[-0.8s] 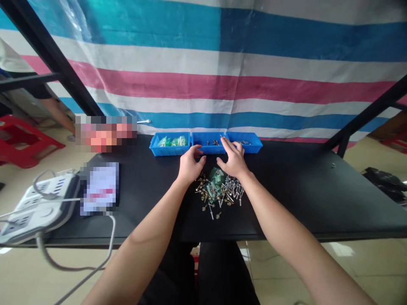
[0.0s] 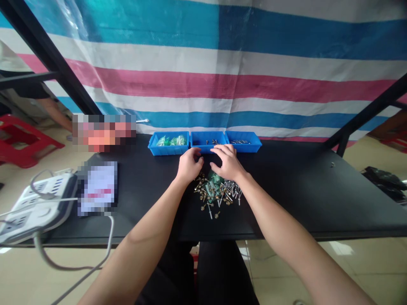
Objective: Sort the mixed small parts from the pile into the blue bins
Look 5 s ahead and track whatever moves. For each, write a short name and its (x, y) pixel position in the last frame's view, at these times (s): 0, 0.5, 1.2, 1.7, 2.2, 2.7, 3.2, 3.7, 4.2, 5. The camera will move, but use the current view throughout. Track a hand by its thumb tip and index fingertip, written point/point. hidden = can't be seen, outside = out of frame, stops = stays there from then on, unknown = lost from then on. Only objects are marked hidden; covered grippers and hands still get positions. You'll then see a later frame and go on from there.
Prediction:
small bag of green plastic parts: (214, 177) (214, 177) (215, 172) (216, 159) (213, 154) (192, 134) (199, 135) (169, 129) (166, 142) hidden
left hand: (202, 158)/(202, 151) (194, 157)/(200, 151) (196, 156)/(201, 152) (205, 156)/(204, 150) (211, 159)/(212, 156) (199, 153)/(195, 138) (204, 155)/(198, 137) (181, 144)/(170, 131) (172, 144)/(159, 139) (182, 147)/(172, 137)
right hand: (212, 164)/(209, 151) (215, 166)/(212, 164) (213, 172)/(216, 167) (216, 155)/(221, 149) (216, 150)/(223, 145) (221, 149)/(225, 143) (216, 153)/(219, 141) (212, 164)/(214, 141) (211, 167)/(212, 142) (207, 173)/(205, 162)

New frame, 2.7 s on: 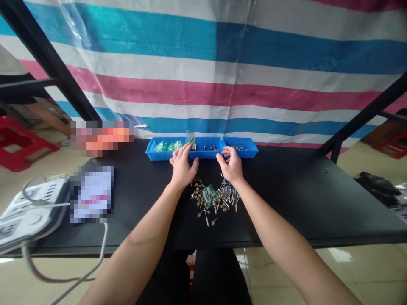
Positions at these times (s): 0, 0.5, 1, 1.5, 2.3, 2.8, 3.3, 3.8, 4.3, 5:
small bag of green plastic parts: (190, 141) (196, 141) (167, 136) (164, 147) hidden hidden hidden hidden hidden hidden
small brass screw: hidden hidden hidden hidden hidden hidden (200, 181) (207, 164) stops
left hand: (197, 159)/(193, 144) (201, 161)/(196, 143) (179, 150)/(168, 137) (170, 150)/(157, 145) (180, 153)/(170, 143) (196, 161)/(197, 149) (199, 164)/(204, 158) (206, 166)/(209, 161) (211, 167)/(210, 165) (207, 164)/(207, 156)
right hand: (218, 155)/(222, 149) (214, 159)/(216, 147) (209, 170)/(211, 148) (209, 173)/(210, 149) (205, 179)/(202, 167) (198, 187)/(195, 181) (201, 182)/(201, 183) (208, 166)/(207, 164) stops

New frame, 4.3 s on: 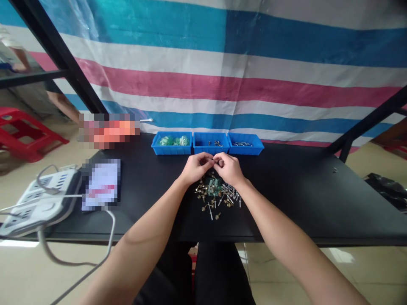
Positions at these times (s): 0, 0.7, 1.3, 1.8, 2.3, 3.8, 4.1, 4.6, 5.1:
small brass screw: (213, 159) (212, 158) (211, 156) (214, 150) (218, 143) hidden hidden hidden hidden
small brass screw: hidden hidden hidden hidden hidden hidden hidden (206, 171) (213, 158)
left hand: (216, 162)/(214, 161) (212, 159)/(212, 151) (210, 156)/(208, 148) (208, 156)/(205, 147) (204, 155)/(203, 149) (205, 157)/(205, 153) (205, 157)/(206, 153) (205, 158)/(207, 154) (212, 160)/(214, 159)
right hand: (214, 163)/(213, 161) (214, 159)/(212, 159) (213, 163)/(208, 155) (218, 157)/(213, 150) (217, 158)/(219, 144) (208, 173)/(206, 172) (208, 173)/(206, 173) (207, 170)/(206, 172) (215, 160)/(213, 155)

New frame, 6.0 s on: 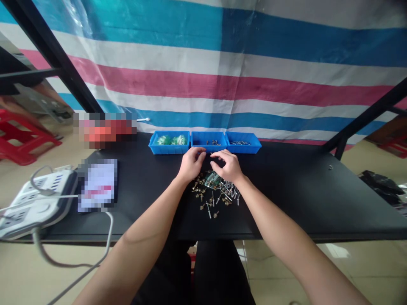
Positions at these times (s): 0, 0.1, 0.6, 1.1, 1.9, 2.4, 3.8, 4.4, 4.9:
small brass screw: (211, 155) (212, 151) (218, 143) (215, 143) hidden hidden hidden hidden hidden
small brass screw: hidden hidden hidden hidden hidden (208, 171) (208, 157) (207, 155) (214, 143)
left hand: (205, 153)/(206, 151) (201, 152)/(203, 149) (196, 153)/(199, 149) (198, 154)/(200, 150) (201, 156)/(202, 152) (201, 156)/(203, 153) (209, 159)/(211, 159) (208, 158)/(209, 157) (205, 155)/(205, 152)
right hand: (213, 162)/(210, 158) (214, 160)/(211, 152) (216, 161)/(218, 143) (216, 160)/(217, 144) (207, 174)/(206, 173) (209, 171)/(207, 173) (209, 161)/(206, 157) (209, 162)/(205, 157) (214, 159)/(214, 144)

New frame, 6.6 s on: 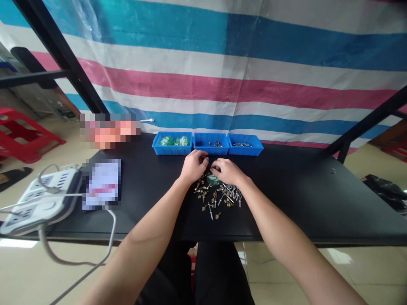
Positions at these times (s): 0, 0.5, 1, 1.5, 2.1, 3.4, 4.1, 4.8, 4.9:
small bag of green plastic parts: (214, 180) (214, 180) (215, 177) (217, 163) (211, 157) (175, 138) (177, 140) hidden hidden
left hand: (207, 158)/(208, 156) (207, 159)/(208, 156) (207, 158)/(209, 156) (212, 159)/(213, 158) (209, 155)/(206, 153) (182, 146)/(178, 137) (185, 149)/(173, 137) (193, 153)/(193, 147) (197, 160)/(201, 157)
right hand: (212, 169)/(211, 171) (212, 175)/(211, 174) (215, 174)/(211, 170) (216, 162)/(216, 156) (215, 159)/(216, 151) (212, 166)/(212, 151) (210, 170)/(210, 153) (215, 164)/(211, 165) (214, 165)/(211, 167)

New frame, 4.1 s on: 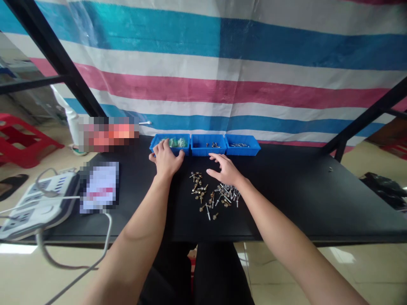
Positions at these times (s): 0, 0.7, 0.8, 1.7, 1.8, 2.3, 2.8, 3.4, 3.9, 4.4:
small brass screw: hidden hidden hidden (206, 166) (207, 165) (207, 157) (219, 145) hidden hidden hidden
left hand: (182, 150)/(170, 139) (190, 155)/(190, 148) (194, 161)/(199, 159) (205, 168)/(205, 169) (207, 168)/(207, 168) (204, 160)/(206, 158) (201, 159)/(201, 153) (203, 162)/(204, 158) (198, 162)/(204, 160) (197, 162)/(202, 160)
right hand: (208, 171)/(207, 154) (212, 165)/(209, 166) (212, 166)/(209, 168) (210, 166)/(207, 166) (210, 166)/(206, 167) (210, 166)/(205, 156) (217, 162)/(217, 144) (216, 164)/(219, 144) (205, 174)/(205, 161) (202, 181)/(199, 178)

